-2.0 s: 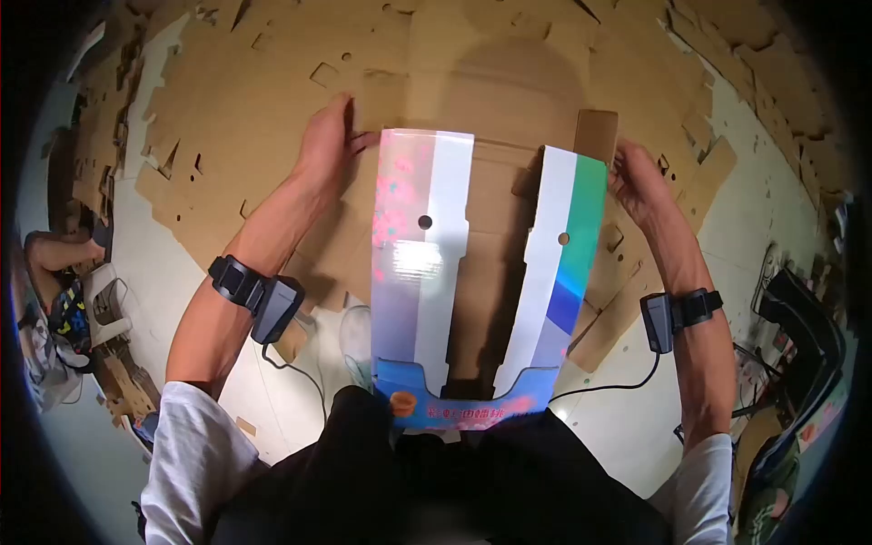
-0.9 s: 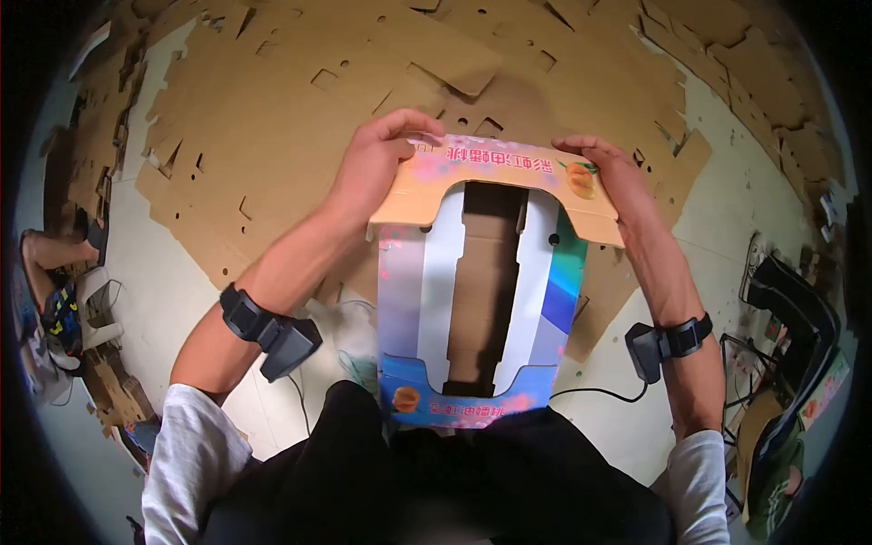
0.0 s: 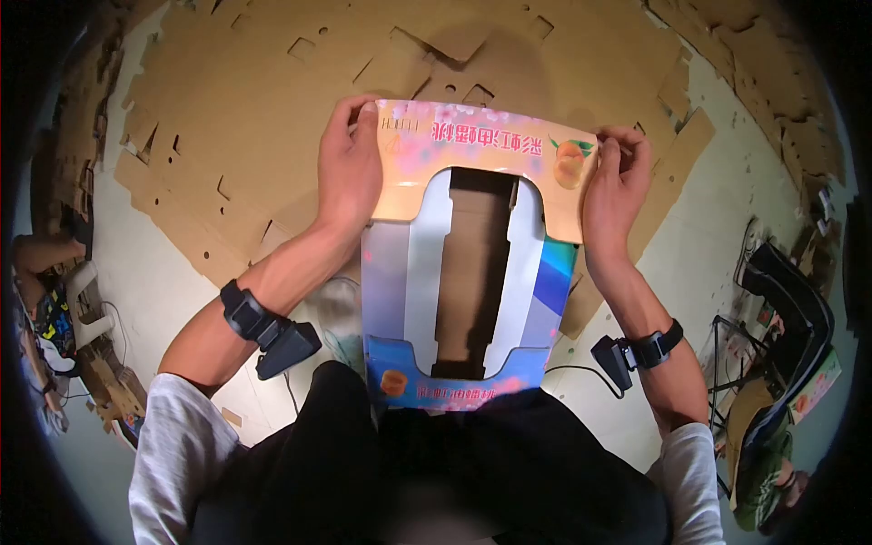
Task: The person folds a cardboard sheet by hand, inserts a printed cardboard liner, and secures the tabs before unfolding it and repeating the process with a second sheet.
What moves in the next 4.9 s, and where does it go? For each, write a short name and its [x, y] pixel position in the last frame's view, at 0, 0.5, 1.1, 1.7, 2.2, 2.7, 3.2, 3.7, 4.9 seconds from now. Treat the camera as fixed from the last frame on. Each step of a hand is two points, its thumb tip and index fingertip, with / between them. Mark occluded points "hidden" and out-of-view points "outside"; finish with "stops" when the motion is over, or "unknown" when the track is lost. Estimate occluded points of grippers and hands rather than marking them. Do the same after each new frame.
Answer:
printed cardboard peach box: [474, 259] [467, 265] [629, 217] [717, 257] stops
printed cardboard peach box: [259, 75] [259, 75] [259, 75] [236, 78] [130, 130] [439, 121] [447, 130] [442, 139] [424, 163]
left hand: [374, 108]/[384, 105] [385, 114]/[386, 103] [376, 232]/[388, 198] [324, 172]/[342, 120] [362, 208]/[406, 142] [375, 325]/[424, 322] [328, 313]/[315, 304] [359, 319]/[375, 273] [356, 278]/[378, 243]
right hand: [612, 137]/[600, 134] [577, 142]/[564, 147] [725, 218]/[709, 200] [620, 275]/[618, 282] [649, 205]/[644, 214] [625, 243]/[603, 236] [575, 258]/[571, 257] [541, 258]/[543, 267] [588, 246]/[595, 204]

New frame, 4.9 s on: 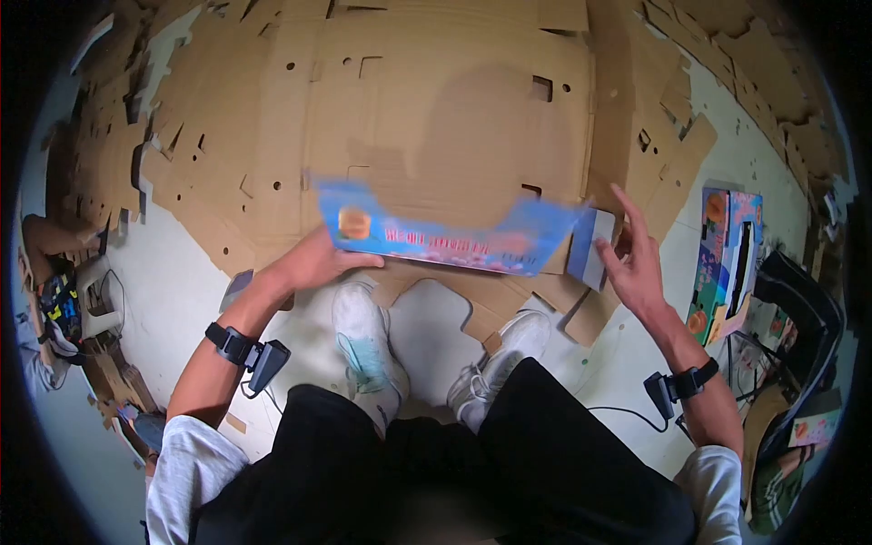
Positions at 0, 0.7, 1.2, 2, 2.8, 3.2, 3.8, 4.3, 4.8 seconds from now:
printed cardboard peach box: [450, 136] [431, 131] [426, 137] [432, 140] [470, 127] [476, 122] stops
left hand: [374, 275]/[396, 242] [338, 254]/[348, 218] [273, 241]/[290, 228] [296, 222]/[297, 163] [385, 237]/[372, 169] [391, 227]/[357, 158] [389, 230]/[373, 182] [392, 224]/[361, 177] [387, 184]/[346, 191]
right hand: [602, 245]/[606, 204] [512, 241]/[496, 210] [526, 227]/[534, 167] [525, 224]/[532, 169] [572, 192]/[560, 172] [579, 212]/[575, 207] [554, 193]/[553, 165] [556, 201]/[555, 175] [600, 196]/[587, 186]

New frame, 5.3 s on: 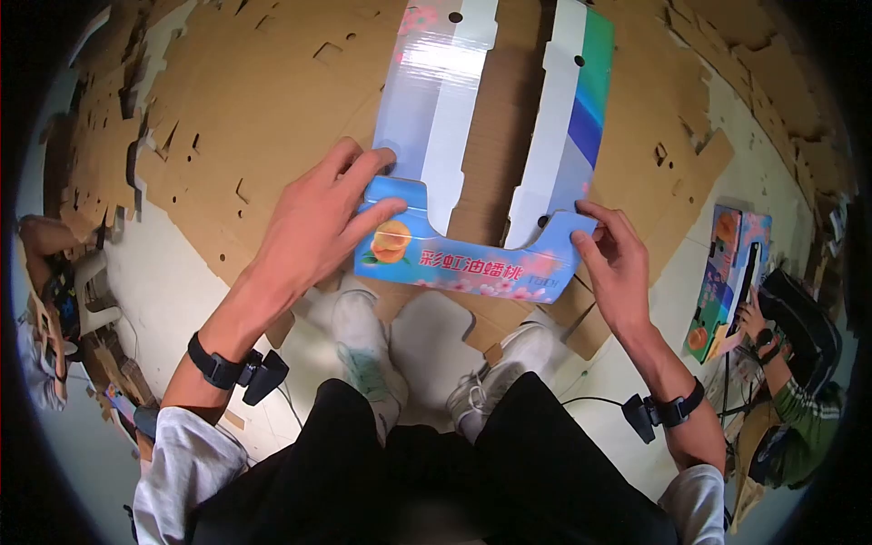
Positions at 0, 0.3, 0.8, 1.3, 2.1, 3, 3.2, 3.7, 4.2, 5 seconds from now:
printed cardboard peach box: [497, 136] [496, 138] [495, 142] [497, 145] [479, 229] [506, 265] [503, 262] [512, 256] [509, 256] [501, 264]
left hand: [397, 205]/[379, 168] [383, 194]/[372, 162] [384, 180]/[379, 187] [427, 214]/[459, 184] [443, 189]/[451, 137] [345, 84]/[357, 87] [398, 73]/[422, 75] [429, 23]/[450, 33] [402, 57]/[406, 49] [412, 113]/[431, 91]
right hand: [576, 237]/[579, 208] [568, 230]/[577, 209] [562, 223]/[579, 207] [501, 226]/[504, 204] [507, 158]/[517, 127] [639, 137]/[630, 136] [612, 118]/[605, 124] [615, 91]/[611, 95] [657, 106]/[639, 111] [616, 135]/[592, 119]

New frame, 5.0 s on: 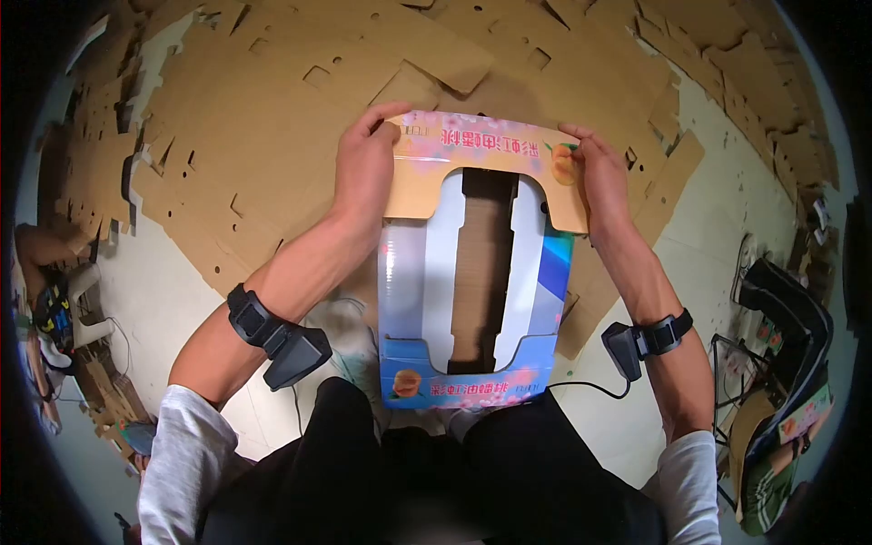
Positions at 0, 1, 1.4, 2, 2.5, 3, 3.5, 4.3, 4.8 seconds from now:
printed cardboard peach box: [480, 266] [465, 181] [454, 155] [473, 249] [490, 264] [484, 276] [470, 284] [461, 272] [526, 269]
left hand: [395, 131]/[412, 112] [397, 115]/[411, 109] [407, 118]/[416, 110] [436, 212]/[453, 193] [462, 282]/[466, 268] [457, 274]/[485, 257] [451, 268]/[506, 252] [449, 278]/[486, 267] [442, 319]/[477, 300]
right hand: [581, 143]/[559, 129] [590, 146]/[578, 137] [585, 138]/[575, 134] [592, 185]/[590, 177] [525, 280]/[521, 259] [562, 228]/[577, 188] [557, 203]/[566, 193] [505, 243]/[502, 227] [558, 285]/[579, 284]

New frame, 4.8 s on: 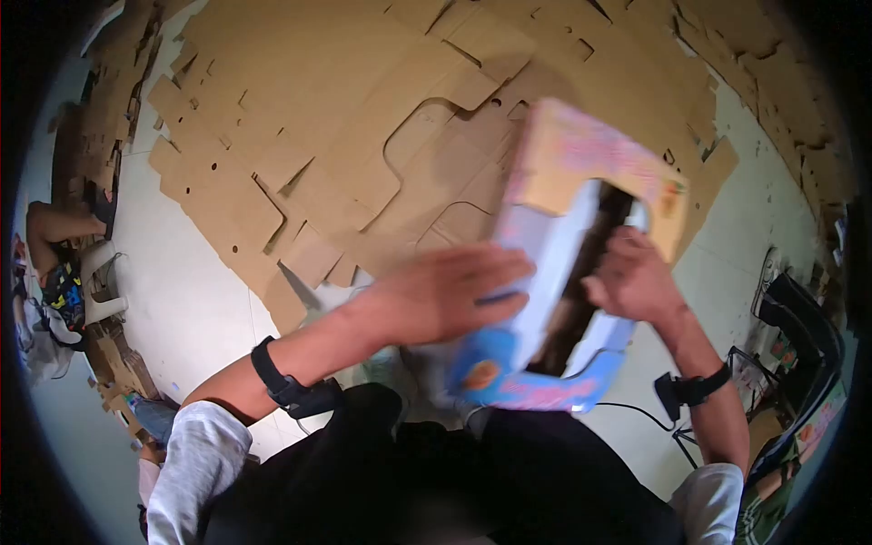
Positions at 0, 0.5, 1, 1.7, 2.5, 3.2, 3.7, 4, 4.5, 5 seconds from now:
printed cardboard peach box: [572, 262] [710, 272] [719, 299] [753, 310] stops
printed cardboard peach box: [307, 82] [307, 82] [302, 66] [288, 33] [463, 117] [498, 123] [465, 143] [465, 135] [483, 122] [502, 124]
left hand: [477, 309]/[516, 291] [356, 174]/[325, 136] [286, 141]/[279, 136] [353, 105]/[356, 121] [393, 330]/[395, 315] [392, 276]/[386, 220] [362, 287]/[354, 238] [352, 237]/[363, 220] [379, 289]/[381, 218] [410, 290]/[431, 219]
right hand: [593, 282]/[614, 282] [707, 300]/[716, 298] [686, 294]/[688, 275] [662, 178]/[665, 181] [653, 185]/[627, 194] [649, 244]/[650, 232] [615, 264]/[636, 240] [596, 282]/[614, 263] [575, 294]/[559, 262] [663, 277]/[647, 233]

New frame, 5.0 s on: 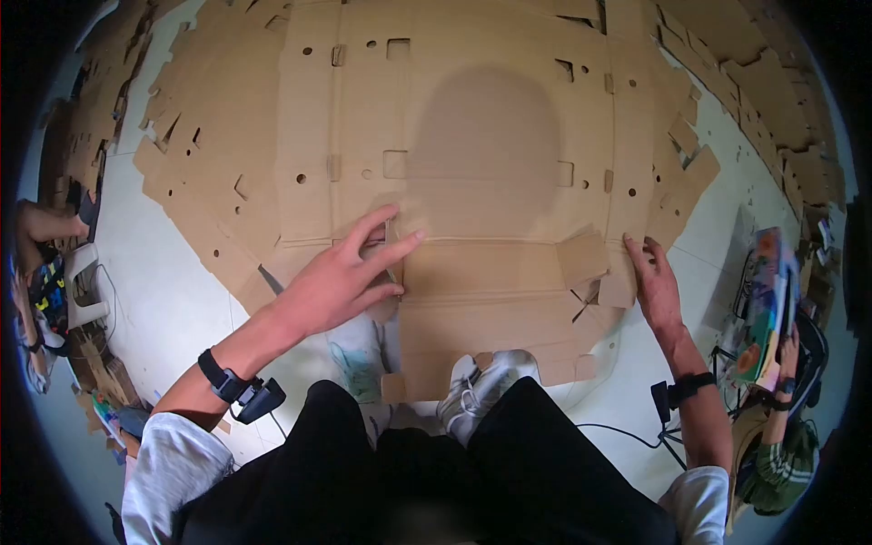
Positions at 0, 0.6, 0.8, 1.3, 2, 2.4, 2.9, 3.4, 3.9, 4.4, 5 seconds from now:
printed cardboard peach box: [481, 129] [481, 120] [478, 122] [468, 151] [456, 151] [459, 146] [452, 152] [478, 160] [477, 159] [483, 147] [486, 153]
left hand: [388, 296]/[409, 224] [370, 265]/[403, 245] [374, 278]/[404, 244] [374, 293]/[416, 257] [285, 277]/[295, 239] [289, 353]/[309, 273] [287, 244]/[279, 208] [384, 322]/[421, 296] [385, 296]/[380, 216] [376, 262]/[358, 200] [366, 199]/[372, 184]
right hand: [643, 281]/[627, 237] [625, 250]/[634, 227] [625, 247]/[633, 227] [533, 291]/[515, 260] [526, 260]/[552, 216] [529, 257]/[554, 215] [530, 260]/[552, 217] [521, 268]/[538, 222] [523, 273]/[535, 222] [572, 258]/[570, 221] [555, 249]/[559, 233]

